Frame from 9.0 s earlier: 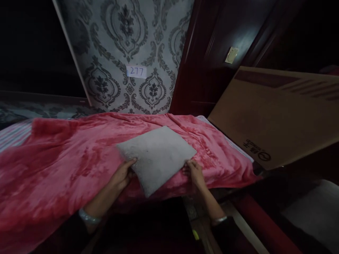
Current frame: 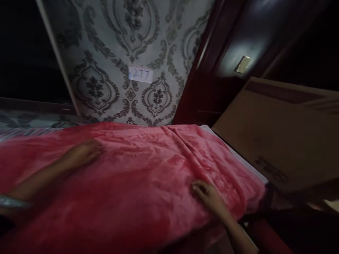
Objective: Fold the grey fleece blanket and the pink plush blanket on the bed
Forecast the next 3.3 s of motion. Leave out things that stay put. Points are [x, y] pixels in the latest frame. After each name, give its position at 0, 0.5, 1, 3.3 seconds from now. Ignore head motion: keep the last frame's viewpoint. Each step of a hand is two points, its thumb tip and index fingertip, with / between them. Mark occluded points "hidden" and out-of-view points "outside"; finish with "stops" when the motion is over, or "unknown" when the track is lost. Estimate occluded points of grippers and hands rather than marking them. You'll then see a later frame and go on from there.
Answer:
pink plush blanket: [124, 183] [140, 175] [143, 171] [144, 165]
left hand: [109, 156]/[112, 155] [164, 165]/[164, 155] [169, 164]/[168, 153] [168, 166]/[170, 152]
right hand: [193, 185]/[191, 188] [241, 164]/[239, 159] [231, 155]/[227, 154] [221, 129]/[225, 125]

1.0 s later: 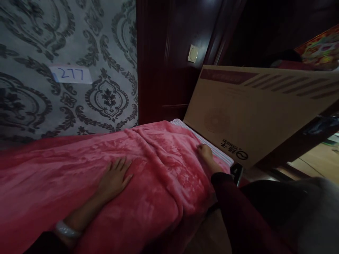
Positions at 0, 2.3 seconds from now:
pink plush blanket: [103, 190] [110, 181]
right hand: [198, 148]/[196, 147] [188, 123]/[191, 119]

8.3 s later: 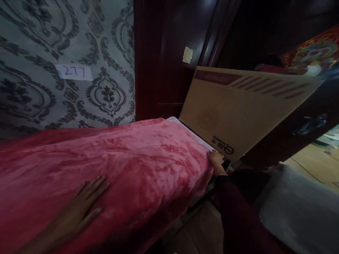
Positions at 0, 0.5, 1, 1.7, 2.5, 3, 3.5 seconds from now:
pink plush blanket: [101, 180] [103, 181] [105, 178] [115, 178] stops
right hand: [209, 153]/[210, 153] [213, 152]/[215, 154] [194, 143]/[195, 140] [160, 135]/[159, 131] [167, 130]/[169, 126] [146, 142]/[145, 137] unknown

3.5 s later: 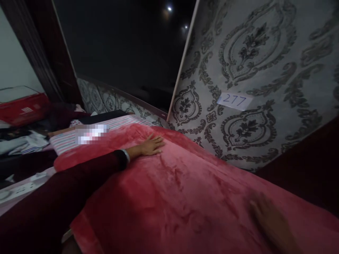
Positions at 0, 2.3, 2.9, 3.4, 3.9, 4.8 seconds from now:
pink plush blanket: [188, 194] [192, 220] [205, 243] [202, 250] [199, 249] [198, 232]
left hand: [161, 151]/[165, 143] [74, 155]/[73, 157] [74, 149]/[68, 152] [72, 136]/[66, 138] [63, 130]/[69, 128] [61, 126]/[65, 127]

